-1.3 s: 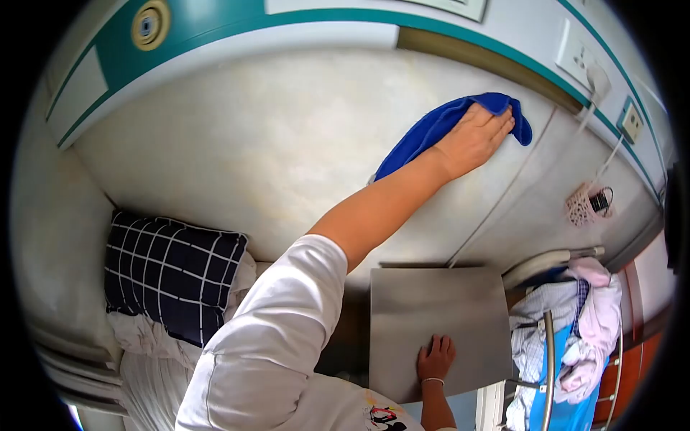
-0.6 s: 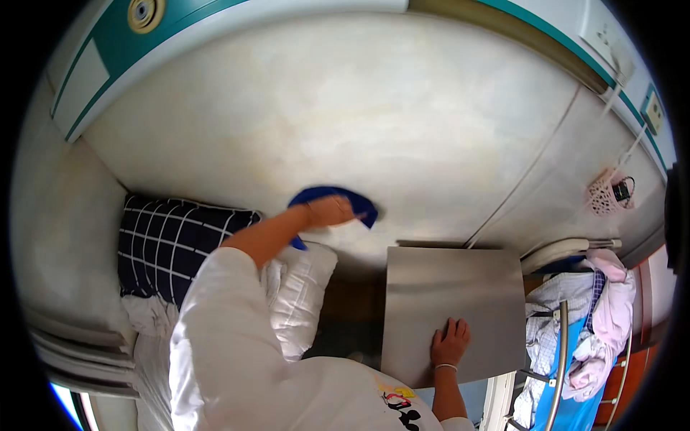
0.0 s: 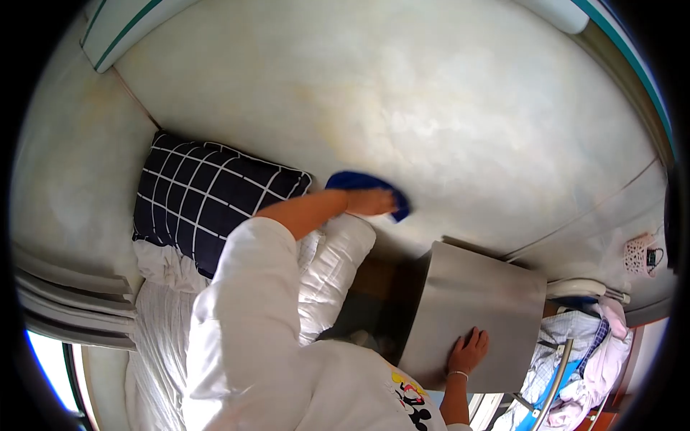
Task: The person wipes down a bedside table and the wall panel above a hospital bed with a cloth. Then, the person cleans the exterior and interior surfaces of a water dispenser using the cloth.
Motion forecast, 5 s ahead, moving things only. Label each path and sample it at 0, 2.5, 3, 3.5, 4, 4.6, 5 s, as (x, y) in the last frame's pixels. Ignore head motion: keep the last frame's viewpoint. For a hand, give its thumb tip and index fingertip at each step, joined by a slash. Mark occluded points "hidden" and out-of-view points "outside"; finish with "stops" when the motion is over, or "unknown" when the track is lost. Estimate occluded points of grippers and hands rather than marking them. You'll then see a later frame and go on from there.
blue cleaning cloth: (369, 189) hidden (278, 56) (462, 98) outside (607, 28) (652, 122)

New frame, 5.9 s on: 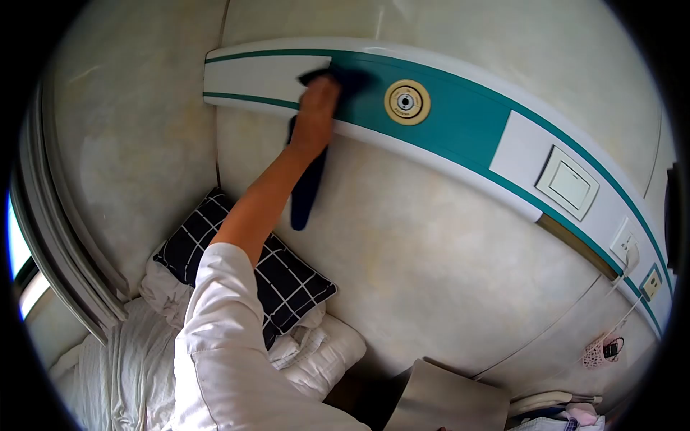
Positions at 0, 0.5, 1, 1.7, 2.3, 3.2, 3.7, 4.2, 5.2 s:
blue cleaning cloth: (318, 135) hidden hidden outside hidden hidden hidden hidden hidden

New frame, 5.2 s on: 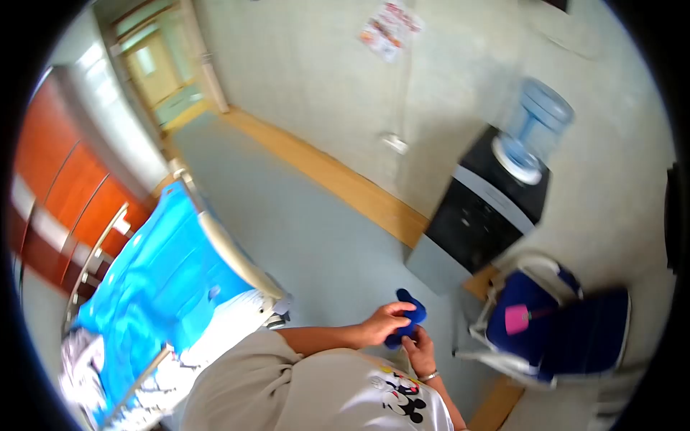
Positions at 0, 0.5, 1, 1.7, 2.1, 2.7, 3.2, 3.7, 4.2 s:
blue cleaning cloth: (406, 318) (468, 281) (532, 179) (511, 195) (533, 202) (534, 196) (536, 197) (514, 169) (489, 164)
left hand: (408, 321)/(415, 309) (464, 267)/(466, 250) (519, 184)/(524, 168) (494, 159)/(492, 151) (487, 154)/(478, 142) (485, 155)/(475, 143) (487, 155)/(478, 144) (504, 176)/(501, 162) (488, 162)/(483, 146)
right hand: (402, 339)/(407, 328) (476, 293)/(474, 285) (559, 187)/(560, 176) (534, 198)/(537, 196) (546, 172)/(546, 167) (537, 169)/(536, 156) (533, 205)/(534, 192) (499, 180)/(493, 172) (538, 183)/(535, 178)

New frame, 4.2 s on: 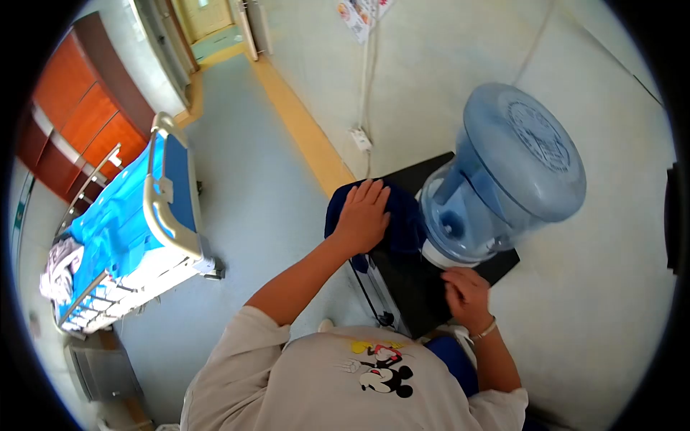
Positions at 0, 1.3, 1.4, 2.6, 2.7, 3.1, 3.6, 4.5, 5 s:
blue cleaning cloth: (386, 219) (382, 197) (374, 209) (483, 282) (482, 284) (503, 261) hidden hidden hidden
pink fly swatter: (418, 385) (418, 385) (418, 385) (418, 385) (418, 385) (418, 385) (418, 385) (418, 385) (426, 411)
left hand: (386, 215)/(388, 189) (375, 207)/(384, 197) (368, 229)/(379, 216) (414, 304)/(417, 281) (412, 307)/(410, 280) (356, 335)/(341, 321) (409, 422)/(388, 425) (393, 410)/(385, 405) (411, 414)/(410, 414)
right hand: (448, 284)/(445, 276) (511, 242)/(510, 234) (512, 229)/(510, 220) (505, 261)/(507, 239) (506, 248)/(506, 226) (506, 204)/(500, 189) (497, 162)/(489, 148) (434, 244)/(422, 237) (433, 243)/(422, 236)

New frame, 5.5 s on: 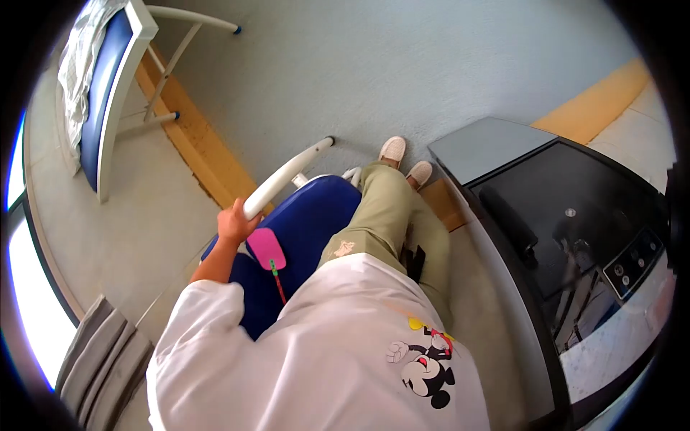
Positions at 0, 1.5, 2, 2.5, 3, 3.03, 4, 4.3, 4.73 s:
blue cleaning cloth: hidden (534, 411) (486, 259) (532, 335) (528, 360) (532, 385) (518, 406) (521, 352) (479, 235)
left hand: (260, 214)/(246, 201) (432, 231)/(452, 217) outside/(594, 423) unknown
right hand: (573, 297)/(586, 284) outside (486, 273)/(490, 271) (521, 329)/(530, 343) (522, 364)/(524, 371) (528, 384)/(531, 395) (520, 396)/(519, 419) (519, 329)/(529, 339) (480, 257)/(483, 245)

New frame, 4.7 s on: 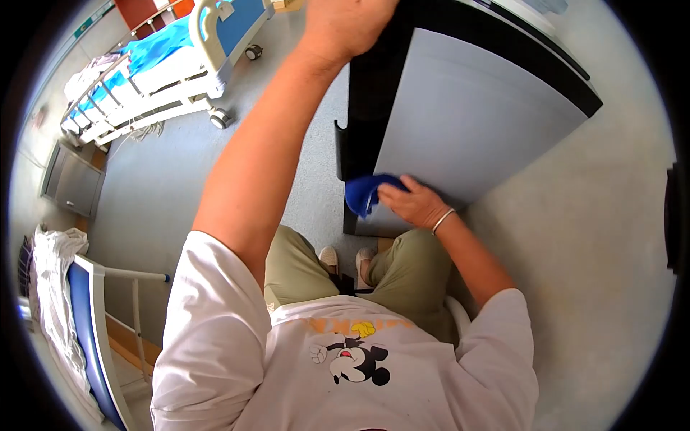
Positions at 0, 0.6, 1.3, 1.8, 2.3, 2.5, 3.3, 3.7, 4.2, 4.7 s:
blue cleaning cloth: (370, 193) (337, 208) (419, 122) (363, 145) outside outside (398, 8) outside (449, 14) (530, 58)
left hand: outside outside outside outside (470, 74)/outside (482, 43)/outside outside outside outside (587, 11)/(587, 36)
right hand: (396, 200)/(381, 192) (360, 221)/(349, 211) (460, 89)/(457, 74) (390, 118)/(382, 110) outside outside (562, 55)/(563, 50) (560, 57)/(565, 51) (561, 56)/(566, 54) (556, 56)/(567, 31)

